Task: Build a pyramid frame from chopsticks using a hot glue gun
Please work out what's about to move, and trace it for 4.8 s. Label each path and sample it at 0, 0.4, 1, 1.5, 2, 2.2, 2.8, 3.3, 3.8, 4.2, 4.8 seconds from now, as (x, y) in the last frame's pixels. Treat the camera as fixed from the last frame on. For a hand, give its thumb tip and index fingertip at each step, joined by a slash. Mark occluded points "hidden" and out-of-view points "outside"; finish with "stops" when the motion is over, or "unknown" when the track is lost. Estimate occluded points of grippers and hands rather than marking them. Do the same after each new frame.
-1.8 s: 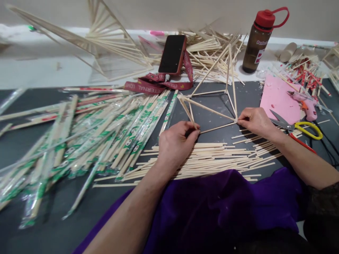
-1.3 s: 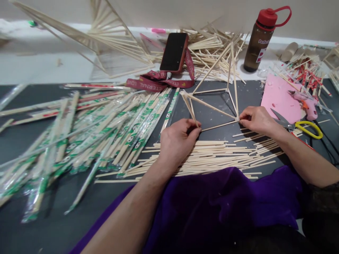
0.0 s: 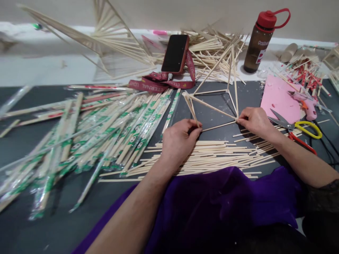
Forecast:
chopstick pyramid frame: (213, 108) (216, 108) (217, 107) (211, 110) (210, 111) (210, 110) (205, 110) (202, 111) stops
left hand: (199, 128)/(201, 128) (200, 128)/(202, 128) (195, 132)/(196, 127) (197, 131)/(196, 131) (195, 132)/(193, 132) (194, 130)/(191, 132) (223, 125)/(221, 125) stops
right hand: (238, 120)/(238, 123) (238, 120)/(239, 123) (238, 119)/(239, 122) (238, 121)/(237, 124) (241, 121)/(237, 123) (242, 121)/(237, 123) (240, 121)/(234, 122) (239, 121)/(232, 121) (239, 122)/(233, 125) stops

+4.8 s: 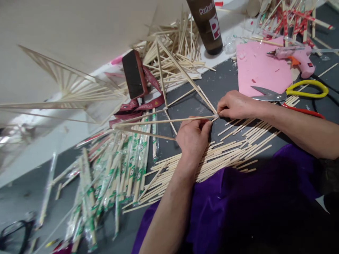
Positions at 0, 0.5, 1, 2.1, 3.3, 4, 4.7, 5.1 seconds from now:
chopstick pyramid frame: (177, 119) (178, 118) (179, 117) (180, 114) (169, 113) (167, 113) (166, 121) (167, 123)
left hand: (208, 121)/(208, 122) (208, 121)/(209, 121) (208, 121)/(210, 122) (209, 120)/(211, 121) (200, 119)/(201, 120) (197, 120)/(199, 119) (207, 123)/(204, 119) (206, 122)/(203, 120)
right hand: (223, 113)/(219, 118) (222, 113)/(219, 116) (220, 112)/(220, 113) (218, 110)/(221, 112) (212, 108)/(217, 114) (217, 108)/(216, 114) (213, 116)/(218, 121) (214, 117)/(214, 125)

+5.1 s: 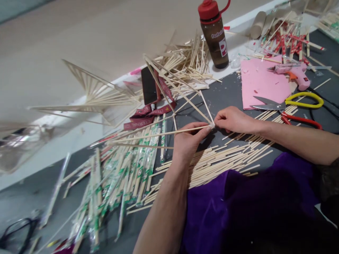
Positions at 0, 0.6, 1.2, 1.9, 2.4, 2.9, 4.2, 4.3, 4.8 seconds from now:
pink hot glue gun: (294, 72) (294, 72) (294, 72) (294, 72) (294, 72) hidden (253, 76) (247, 88) (247, 108)
right hand: (218, 124)/(218, 131) (217, 123)/(217, 125) (222, 121)/(221, 122) (222, 116)/(219, 118) (270, 99)/(265, 106) unknown

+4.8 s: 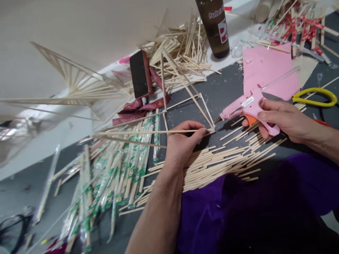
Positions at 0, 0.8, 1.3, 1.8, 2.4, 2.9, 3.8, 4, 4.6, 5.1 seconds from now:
chopstick pyramid frame: (169, 130) (167, 125) (165, 123) (166, 125) stops
right hand: (250, 117)/(248, 118) (248, 120)/(247, 120) (246, 120)/(248, 122) (245, 119)/(251, 123) (245, 117)/(256, 125) stops

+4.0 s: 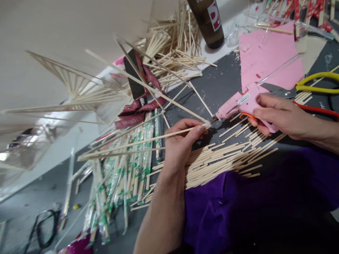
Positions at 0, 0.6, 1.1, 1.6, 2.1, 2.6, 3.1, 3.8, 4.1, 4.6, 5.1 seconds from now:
pink hot glue gun: (248, 102) (248, 101) (248, 99) (248, 102) (248, 102) (250, 98) (248, 103) (263, 77) (320, 17) (310, 42) (308, 44)
right hand: (247, 114)/(255, 120) (251, 111)/(253, 121) (251, 111)/(253, 119) (251, 112)/(252, 121) (245, 114)/(254, 120) (247, 110)/(254, 117) (247, 112)/(254, 120) (265, 88)/(274, 92) (321, 32)/(318, 33) (316, 44)/(310, 47) (333, 41)/(323, 52)

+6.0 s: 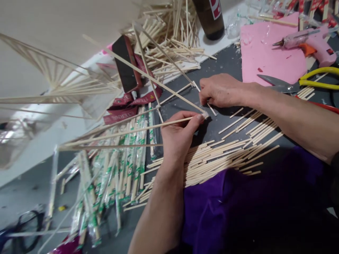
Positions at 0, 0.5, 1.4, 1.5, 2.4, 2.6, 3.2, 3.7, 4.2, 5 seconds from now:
chopstick pyramid frame: (158, 116) (165, 117) (163, 117) (162, 117) (160, 118) stops
left hand: (203, 117)/(200, 119) (206, 118)/(202, 122) (207, 121)/(205, 120) stops
right hand: (209, 103)/(204, 107) (209, 106)/(204, 108) (215, 108)/(211, 109) (216, 107)/(212, 109) (215, 110)/(209, 113) stops

